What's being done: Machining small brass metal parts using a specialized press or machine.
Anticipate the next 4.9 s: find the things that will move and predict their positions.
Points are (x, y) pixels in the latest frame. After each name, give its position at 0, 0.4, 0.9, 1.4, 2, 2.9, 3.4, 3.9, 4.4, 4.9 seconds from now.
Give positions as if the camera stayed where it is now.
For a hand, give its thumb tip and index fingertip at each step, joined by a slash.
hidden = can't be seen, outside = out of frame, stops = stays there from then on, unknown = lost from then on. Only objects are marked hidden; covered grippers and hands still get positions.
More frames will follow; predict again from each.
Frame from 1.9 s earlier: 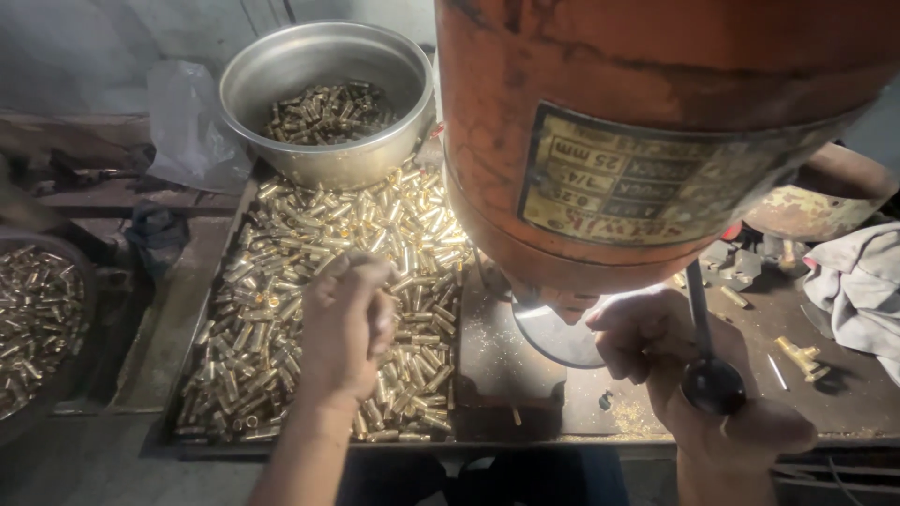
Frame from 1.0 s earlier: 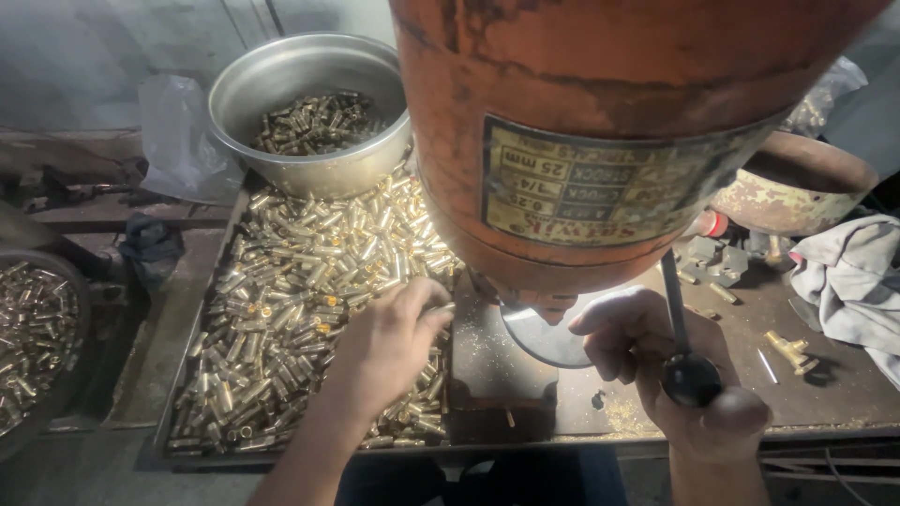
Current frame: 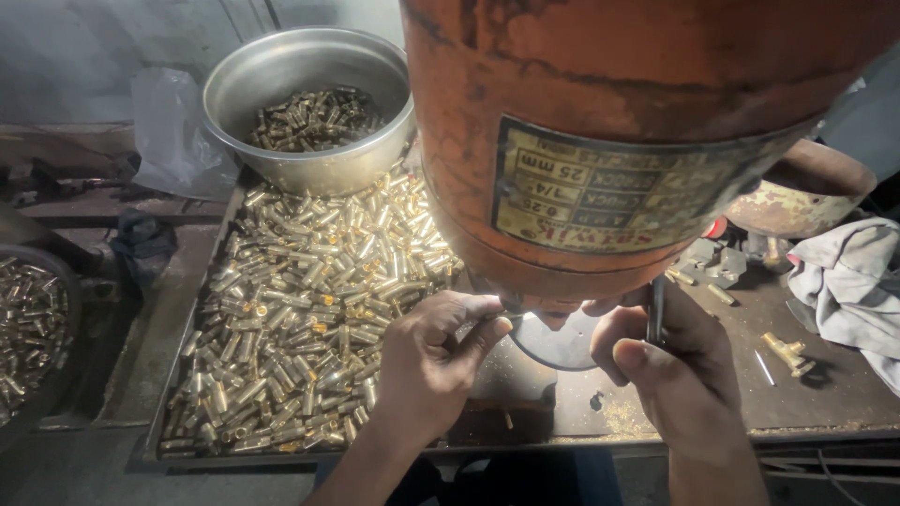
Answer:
machine lever with black ball knob: (654, 323) (656, 320) (693, 374) (696, 379) (658, 334) (692, 376) (688, 376) (691, 378) stops
small brass sleeve: hidden hidden hidden (472, 308) (504, 314) (481, 298) hidden hidden hidden hidden
small brass sleeve: hidden hidden hidden hidden hidden hidden hidden hidden (464, 309) (500, 315)
left hand: (502, 322)/(495, 304) (503, 321)/(496, 303) (435, 311)/(431, 298) (472, 318)/(467, 301) (503, 321)/(497, 303) (458, 308)/(459, 295) (445, 334)/(444, 322) (429, 326)/(427, 329) (458, 312)/(460, 305) (483, 313)/(492, 311)
right hand: (631, 347)/(608, 296) (623, 347)/(601, 305) (779, 407)/(599, 321) (808, 435)/(603, 318) (646, 362)/(604, 315) (764, 408)/(600, 320) (738, 403)/(599, 324) (784, 414)/(603, 327) (796, 433)/(602, 324) (792, 427)/(599, 319)

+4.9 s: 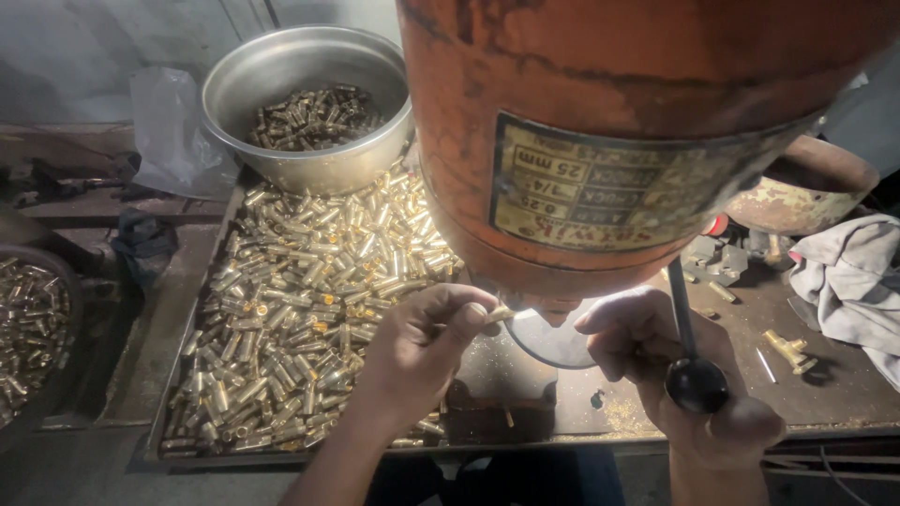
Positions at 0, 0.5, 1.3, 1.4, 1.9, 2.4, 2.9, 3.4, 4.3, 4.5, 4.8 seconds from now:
machine lever with black ball knob: (695, 379) (674, 372) (646, 322) (649, 321) (692, 375) (686, 378) stops
small brass sleeve: hidden hidden hidden hidden hidden hidden (477, 310) (503, 316) (497, 316) (423, 291) hidden
left hand: (480, 313)/(490, 311) (501, 323)/(492, 302) (503, 326)/(494, 305) (504, 326)/(495, 305) (405, 293)/(404, 293) (427, 355)/(428, 358) (469, 320)/(464, 307) (499, 323)/(493, 305) (495, 325)/(495, 303) (415, 299)/(414, 287) (432, 323)/(430, 307)
right hand: (793, 427)/(597, 318) (704, 386)/(606, 312) (633, 344)/(600, 304) (638, 349)/(604, 306) (780, 406)/(601, 321) (741, 403)/(605, 324) (751, 403)/(607, 324) (694, 383)/(605, 317) (745, 406)/(613, 315) (750, 409)/(614, 315) (743, 405)/(612, 316)

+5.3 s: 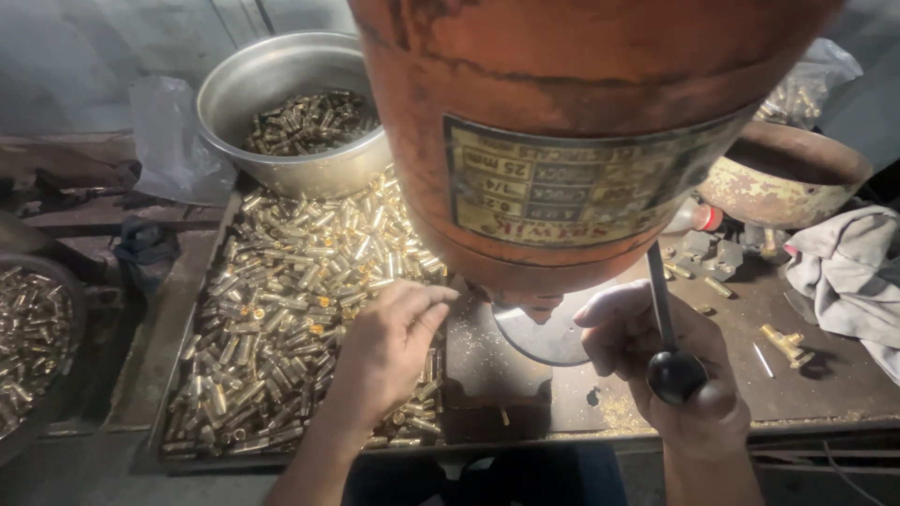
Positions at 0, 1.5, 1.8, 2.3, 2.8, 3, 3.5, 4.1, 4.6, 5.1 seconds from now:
machine lever with black ball knob: (675, 371) (670, 367) (682, 371) (683, 373) (682, 374) (681, 373) (676, 373) (637, 326) (678, 371) (675, 370)
small brass sleeve: (447, 301) (496, 311) hidden hidden hidden hidden hidden hidden hidden hidden
small brass sleeve: hidden hidden hidden hidden (455, 329) (457, 326) (497, 312) (498, 314) (446, 289) hidden
left hand: (448, 310)/(446, 294) (490, 317)/(485, 301) (402, 294)/(413, 303) (430, 347)/(417, 342) (451, 317)/(455, 306) (456, 324)/(451, 314) (493, 321)/(485, 302) (498, 322)/(486, 302) (434, 299)/(433, 290) (421, 331)/(410, 328)
right hand: (730, 398)/(607, 314) (707, 388)/(601, 295) (750, 408)/(611, 292) (751, 406)/(614, 296) (740, 404)/(614, 296) (740, 402)/(614, 296) (732, 401)/(610, 297) (631, 341)/(608, 298) (744, 409)/(608, 298) (733, 404)/(609, 299)

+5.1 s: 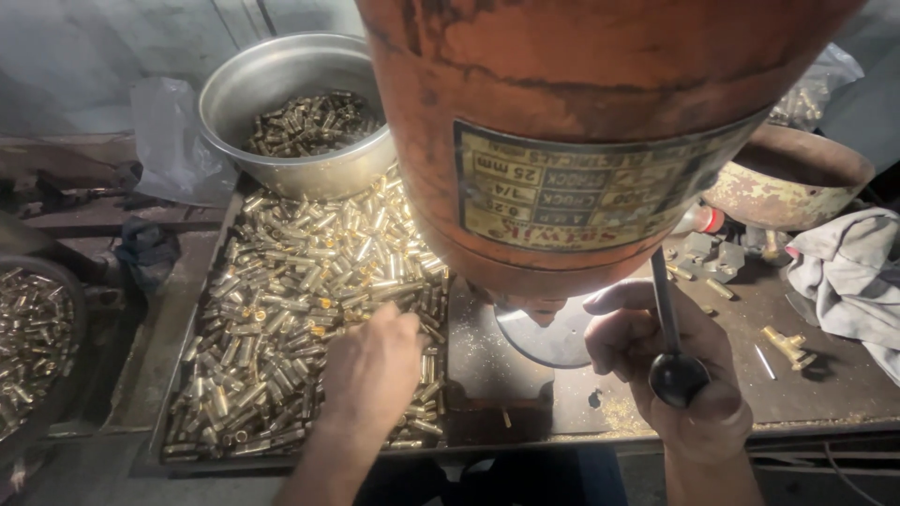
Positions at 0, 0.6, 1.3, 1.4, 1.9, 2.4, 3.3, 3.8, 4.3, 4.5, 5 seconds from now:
machine lever with black ball knob: (676, 372) (678, 376) (637, 337) (637, 337) (671, 372) (672, 373) (672, 374) (655, 363) (636, 333) (638, 336) (678, 376)
small brass sleeve: hidden (477, 310) (498, 315) (498, 315) (477, 300) hidden hidden hidden hidden hidden hidden
left hand: (421, 333)/(410, 330) (472, 319)/(469, 301) (496, 323)/(489, 304) (496, 323)/(489, 304) (457, 308)/(461, 301) (422, 312)/(418, 296) (473, 326)/(473, 307) (492, 324)/(484, 302) (493, 325)/(484, 305) (494, 326)/(485, 305) (363, 275)/(376, 283)
right hand: (736, 407)/(610, 301) (739, 406)/(613, 299) (646, 355)/(605, 303) (645, 351)/(604, 302) (725, 404)/(604, 300) (728, 406)/(606, 302) (731, 404)/(605, 304) (684, 379)/(604, 304) (641, 345)/(602, 304) (651, 354)/(604, 301) (751, 406)/(616, 292)

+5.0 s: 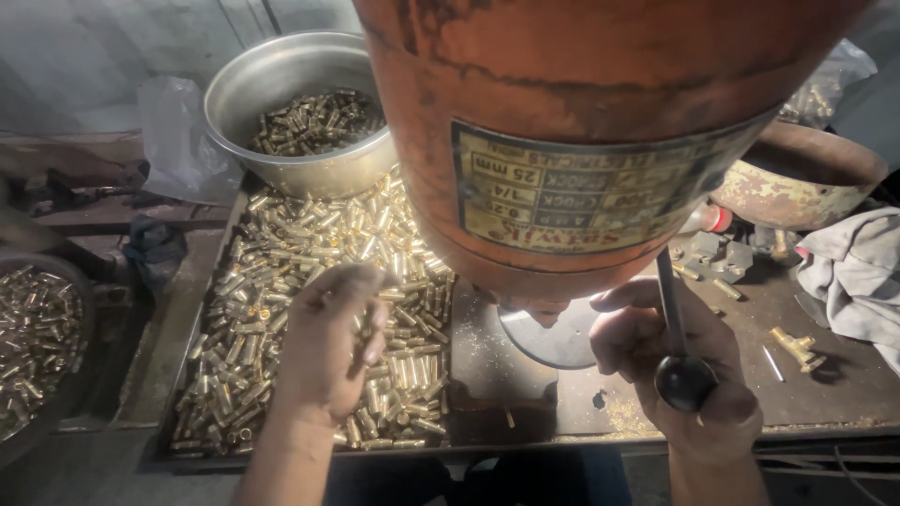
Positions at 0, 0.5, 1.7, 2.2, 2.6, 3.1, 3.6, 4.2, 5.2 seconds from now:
machine lever with black ball knob: (685, 378) (683, 381) (687, 381) (679, 380) (642, 342) (685, 378) (686, 420) (720, 438) (725, 400)
left hand: (369, 274)/(381, 282) (385, 295)/(387, 284) (486, 323)/(484, 312) (500, 326)/(492, 305) (501, 326)/(492, 307) (500, 325)/(495, 306) (336, 111)/(339, 122) (346, 318)/(344, 303) (374, 359)/(356, 344)
right hand: (760, 410)/(622, 294) (754, 415)/(618, 299) (774, 421)/(613, 301) (707, 391)/(608, 302) (651, 359)/(609, 304) (744, 411)/(609, 301) (742, 438)/(623, 346) (720, 352)/(659, 352) (608, 380)/(602, 429)

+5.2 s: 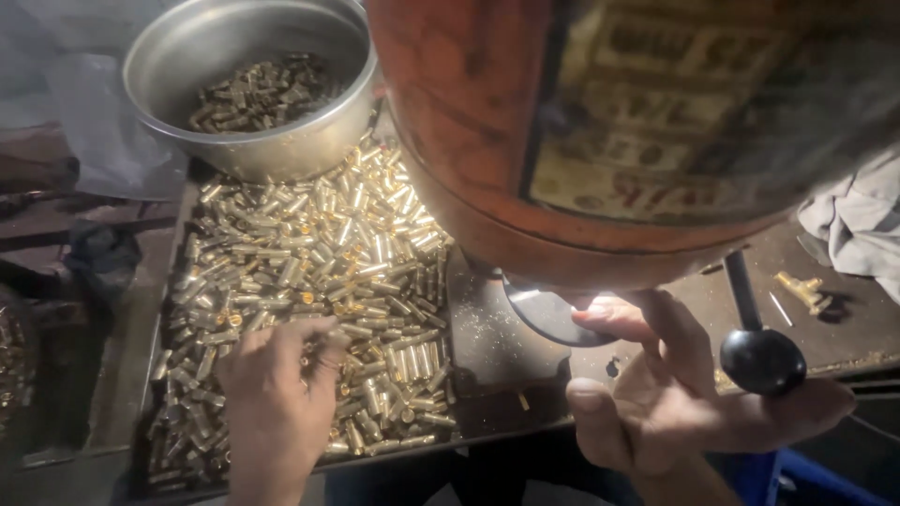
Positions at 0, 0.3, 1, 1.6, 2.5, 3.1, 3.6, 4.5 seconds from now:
machine lever with black ball knob: (761, 356) (765, 365) (753, 362) (756, 351) (743, 359) (676, 331) (754, 346) (764, 331)
small brass sleeve: hidden hidden (326, 323) (352, 307) hidden hidden (425, 282) hidden
left hand: (351, 343)/(329, 328) (327, 333)/(310, 316) (337, 333)/(320, 310) (360, 321)/(349, 296) (495, 301)/(487, 277) (493, 315)/(491, 280) (411, 289)/(416, 289) (403, 328)/(394, 316)
right hand: (617, 344)/(624, 402) (617, 376)/(832, 413) (631, 343)/(641, 435) (636, 326)/(614, 364) (841, 425)/(673, 251) (697, 351)/(687, 284) (815, 415)/(669, 264) (861, 407)/(650, 261)

